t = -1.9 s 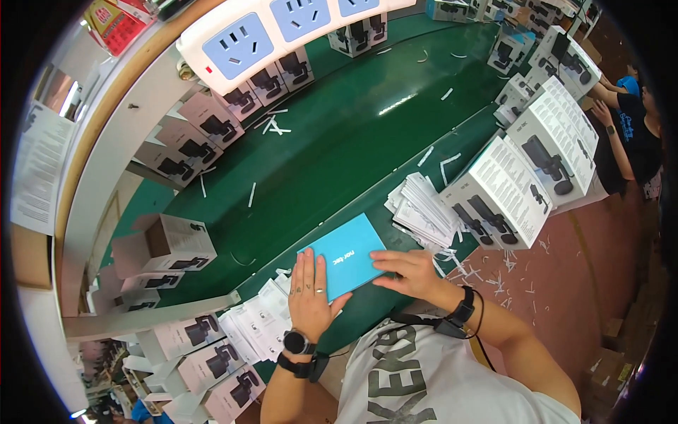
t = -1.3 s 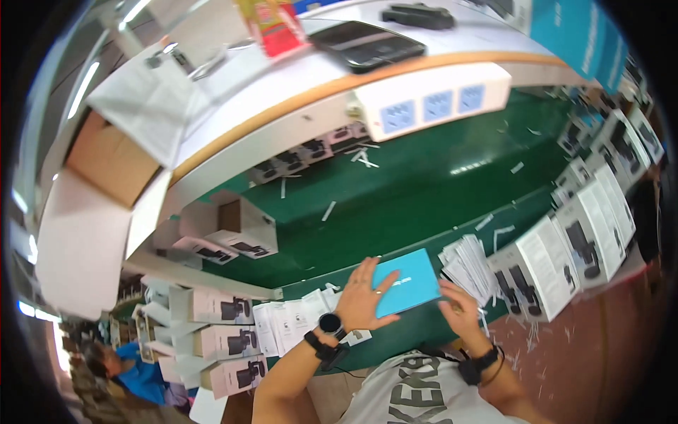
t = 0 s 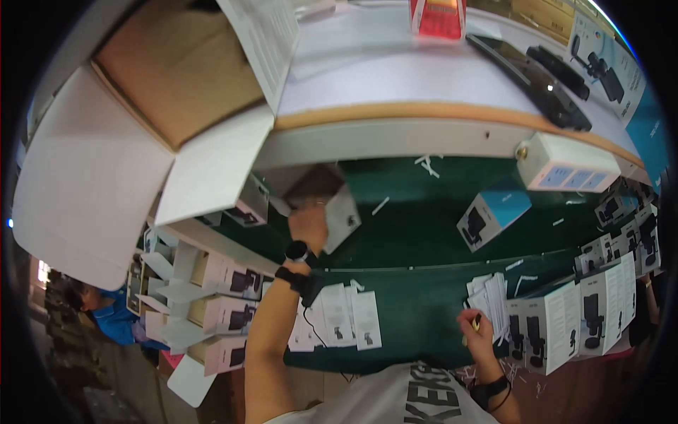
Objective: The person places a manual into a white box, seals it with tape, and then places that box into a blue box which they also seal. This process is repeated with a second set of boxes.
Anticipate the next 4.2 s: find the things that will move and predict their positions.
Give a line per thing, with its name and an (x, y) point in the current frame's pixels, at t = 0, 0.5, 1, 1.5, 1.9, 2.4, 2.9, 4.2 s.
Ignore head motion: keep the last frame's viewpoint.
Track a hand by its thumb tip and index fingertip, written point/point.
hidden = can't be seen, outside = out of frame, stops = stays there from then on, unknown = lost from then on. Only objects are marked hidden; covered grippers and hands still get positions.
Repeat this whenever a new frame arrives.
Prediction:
white product box with blue lid: (326, 212) (446, 305) (434, 309) (432, 313) (432, 314) (434, 314) (436, 316) (440, 315)
white folded manual: hidden hidden (329, 309) (308, 307) (317, 342) hidden hidden hidden
left hand: (316, 221)/(315, 217) (409, 346)/(403, 339) (337, 315)/(327, 313) (317, 315)/(304, 304) (324, 345)/(289, 310) (402, 334)/(391, 303) (443, 346)/(444, 311) unknown
right hand: (461, 323)/(463, 313) (469, 315)/(481, 296) (460, 322)/(471, 302) (455, 324)/(467, 303) (455, 324)/(468, 303) (460, 334)/(468, 311) (462, 316)/(467, 311) (459, 323)/(467, 317)

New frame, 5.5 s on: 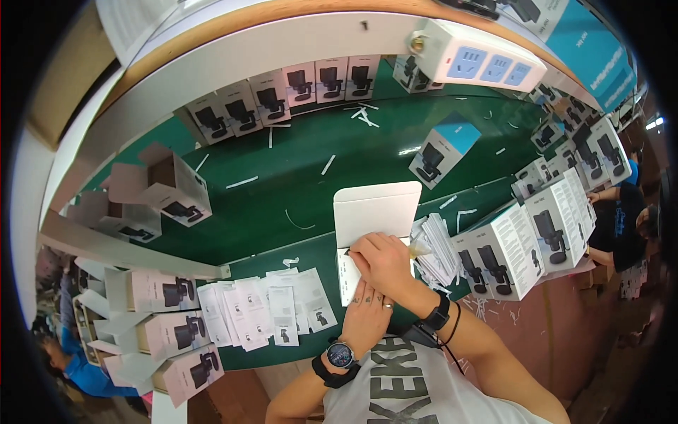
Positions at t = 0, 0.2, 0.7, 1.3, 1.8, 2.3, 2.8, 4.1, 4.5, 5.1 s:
white product box with blue lid: (373, 265) (368, 265) (372, 262) (389, 265) (390, 269) (386, 270) (383, 262) (457, 141) (442, 156) (442, 156)
open white product box: (175, 190) (175, 190) (175, 190) (175, 190) (175, 190) (175, 190) (175, 190) (175, 190) (203, 185) (341, 234)
small yellow-handled tool: (417, 250) (399, 246) (443, 299) (436, 273) (428, 291) (417, 302) (410, 299) hidden hidden (413, 261)
left hand: (388, 307)/(389, 285) (385, 312)/(387, 293) (379, 304)/(388, 277) (382, 299)/(371, 280) (350, 309)/(343, 285) (347, 315)/(348, 296) (385, 299)/(375, 264) (430, 160)/(428, 146) (208, 173)/(202, 171) (339, 276)/(339, 269)
right hand: (356, 255)/(360, 253) (345, 271)/(348, 265) (441, 286)/(438, 273) (421, 285)/(410, 262) (408, 305)/(407, 273) (407, 304)/(411, 285) (401, 298)/(402, 282) (424, 307)/(418, 306) (436, 312)/(428, 313) (399, 263)/(403, 242)

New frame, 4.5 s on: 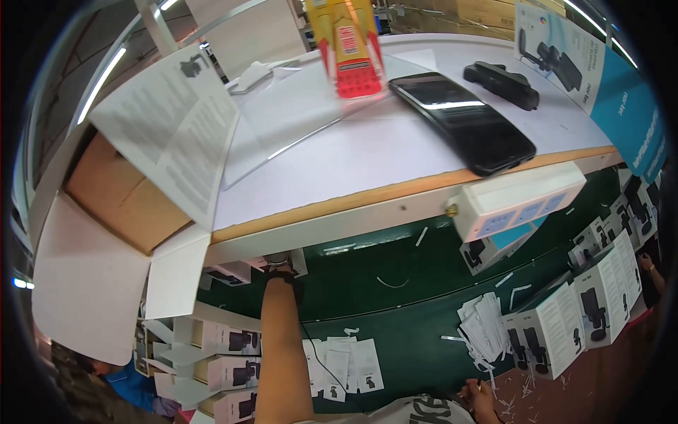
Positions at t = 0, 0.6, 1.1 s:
open white product box: (278, 261) (394, 317) (405, 346)
left hand: (281, 238)/(276, 236) (388, 348)/(389, 342) (341, 370)/(319, 354)
right hand: (473, 381)/(466, 380) (441, 340)/(448, 323) (439, 348)/(444, 333)

